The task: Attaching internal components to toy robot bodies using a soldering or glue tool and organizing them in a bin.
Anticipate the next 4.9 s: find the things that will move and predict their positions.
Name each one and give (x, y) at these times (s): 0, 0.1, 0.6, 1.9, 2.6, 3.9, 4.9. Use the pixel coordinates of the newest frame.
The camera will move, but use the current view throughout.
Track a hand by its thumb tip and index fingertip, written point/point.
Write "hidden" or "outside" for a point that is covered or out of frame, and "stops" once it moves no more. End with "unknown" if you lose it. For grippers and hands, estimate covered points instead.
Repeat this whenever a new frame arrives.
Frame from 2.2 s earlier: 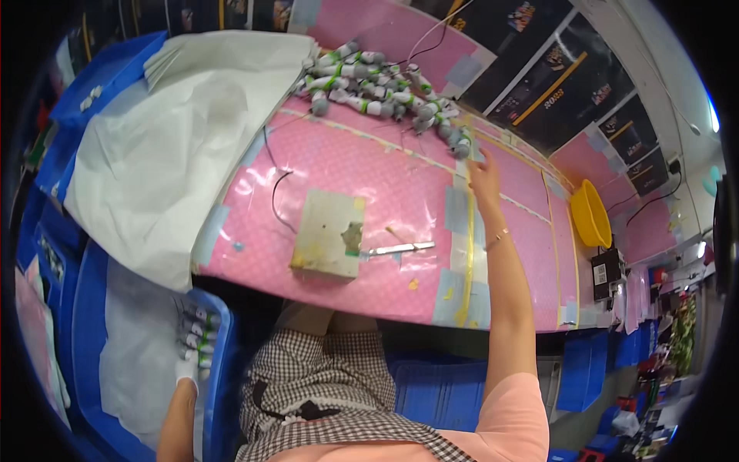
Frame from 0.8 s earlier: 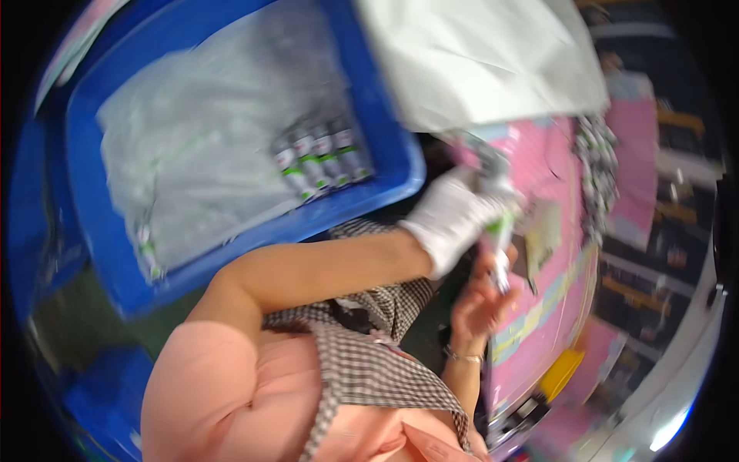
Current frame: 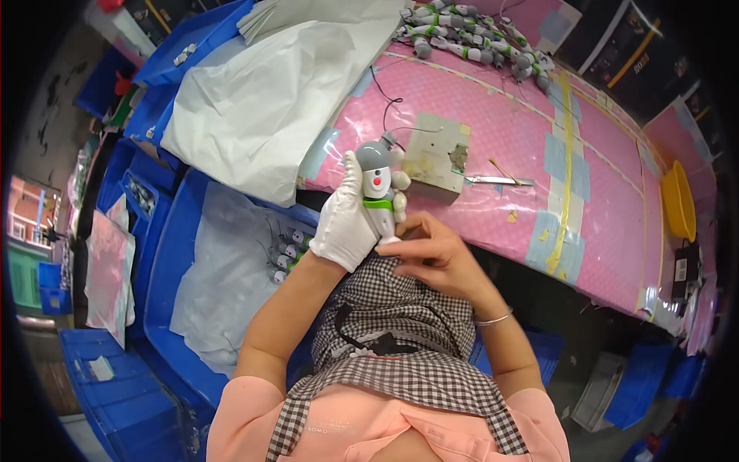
white, grey and green toy robot limb: (378, 194) (388, 209) (428, 243) (400, 169) (397, 159) (411, 180) (406, 174)
thin swab stick: (502, 171) (502, 171) (502, 171) (422, 174) (511, 155) (436, 181) hidden
left hand: (346, 157)/(397, 159) (356, 163)/(413, 175) (424, 204)/(450, 223) (410, 158)/(397, 155) (395, 158)/(387, 136) (422, 177)/(405, 167) (412, 175)/(397, 156)
right hand: (405, 264)/(393, 241) (449, 204)/(435, 190) (505, 178)/(492, 171) (424, 182)/(427, 178) (518, 161)/(519, 158) (442, 189)/(444, 183) (476, 175)/(478, 171)

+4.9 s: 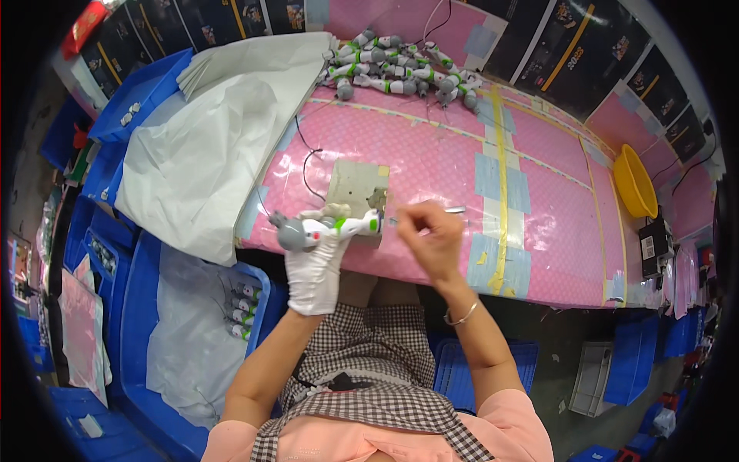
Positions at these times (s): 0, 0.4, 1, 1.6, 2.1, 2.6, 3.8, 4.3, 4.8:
white, grey and green toy robot limb: (328, 229) (342, 268) (349, 257) (354, 245) (362, 252) (240, 347) hidden (232, 339) (232, 339)
white, grey and green toy robot limb: hidden hidden hidden hidden hidden hidden (427, 169) (310, 221) (327, 250)
left hand: (332, 230)/(319, 211) (350, 252)/(363, 245) (371, 258)/(364, 248) (368, 227)/(374, 229) (373, 239)/(376, 243) (236, 334)/(238, 336) (394, 186)/(402, 145) (287, 200)/(306, 184) (294, 212)/(346, 212)
right hand: (401, 217)/(402, 212) (416, 204)/(407, 204) (406, 206)/(402, 206) (398, 210)/(398, 207) (412, 198)/(414, 192) (478, 160)/(471, 151) (450, 142)/(427, 157) (362, 267)/(343, 231) (387, 215)/(376, 207)

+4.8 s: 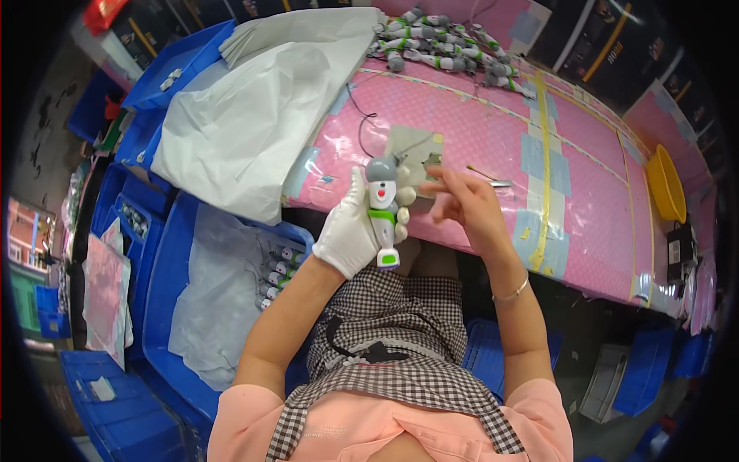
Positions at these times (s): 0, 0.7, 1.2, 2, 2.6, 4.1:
white, grey and green toy robot limb: (382, 210) (402, 217) (406, 210) (405, 204) (242, 279) (266, 318)
white, grey and green toy robot limb: (396, 58) (396, 58) (396, 58) (396, 58) (405, 65) (360, 212)
left hand: (352, 169)/(403, 174) (418, 206)/(418, 205) (418, 191)/(426, 195) (417, 190)/(424, 193) (234, 258)/(230, 258) (340, 194)/(366, 176)
right hand: (442, 181)/(430, 173) (451, 175)/(450, 175) (445, 174)/(447, 178) (445, 173)/(450, 180) (420, 66)/(403, 62) (392, 274)/(386, 230)

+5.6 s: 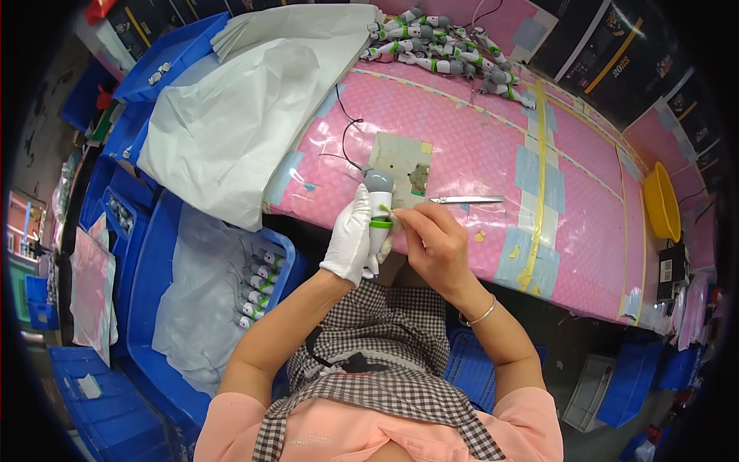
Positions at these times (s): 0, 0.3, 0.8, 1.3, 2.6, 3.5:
white, grey and green toy robot limb: (379, 217) (380, 218) (381, 221) (378, 222) (352, 231) (393, 261)
thin swab stick: (389, 211) (389, 211) (390, 210) (389, 210) (470, 181) (470, 181)
left hand: (359, 188)/(389, 203) (360, 188)/(389, 203) (363, 185)/(389, 205) (362, 185)/(389, 204) (327, 173)/(389, 180) (372, 202)/(417, 238)
right hand: (408, 221)/(402, 211) (410, 218)/(403, 208) (410, 222)/(403, 211) (412, 220)/(403, 210) (427, 192)/(418, 187) (437, 188)/(436, 187)

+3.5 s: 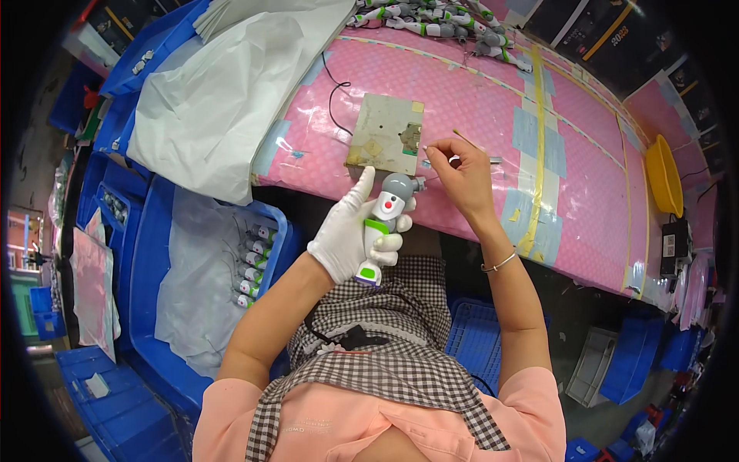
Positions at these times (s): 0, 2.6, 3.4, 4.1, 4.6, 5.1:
white, grey and green toy robot limb: (382, 224) (250, 328) (232, 319) stops
white, grey and green toy robot limb: hidden hidden (397, 135) (296, 200) (359, 238) (374, 229)
left hand: (363, 168)/(411, 203) (247, 323)/(241, 328) (355, 140)/(366, 132) (286, 148)/(332, 143) (342, 188)/(385, 201) (397, 207)/(400, 211)
right hand: (431, 152)/(430, 152) (529, 82)/(531, 72) (432, 148)/(411, 132) (351, 252)/(342, 222) (449, 141)/(436, 133) (430, 156)/(425, 157)

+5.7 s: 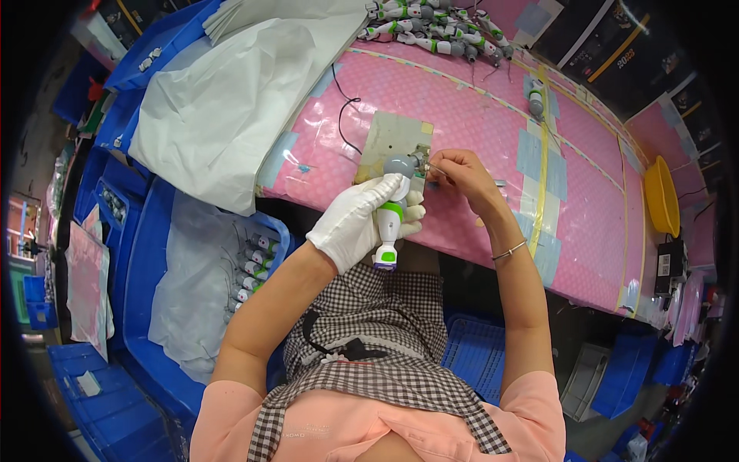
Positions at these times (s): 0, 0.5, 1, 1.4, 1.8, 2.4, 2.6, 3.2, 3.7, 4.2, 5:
white, grey and green toy robot limb: (393, 208) (395, 203) (209, 311) (248, 341) (242, 341) (229, 340) stops
white, grey and green toy robot limb: (536, 99) (536, 99) (547, 94) (541, 48) (317, 213) (308, 200) (311, 212) (354, 253) (389, 220) (388, 204) (362, 220)
left hand: (393, 176)/(409, 182) (396, 178)/(407, 186) (209, 291)/(205, 294) (247, 329)/(247, 338) (260, 260)/(268, 252) (274, 178)/(307, 160) (281, 177)/(324, 169) (332, 213)/(373, 232) (410, 219)/(407, 211) (398, 183)/(406, 184) (371, 189)/(383, 190)
right hand: (434, 165)/(430, 175) (446, 156)/(443, 168) (559, 110)/(548, 92) (540, 42)/(533, 43) (326, 227)/(329, 184) (343, 264)/(340, 232) (334, 273)/(330, 247) (443, 161)/(426, 155) (440, 167)/(434, 173) (434, 163)/(432, 179) (451, 145)/(440, 156)

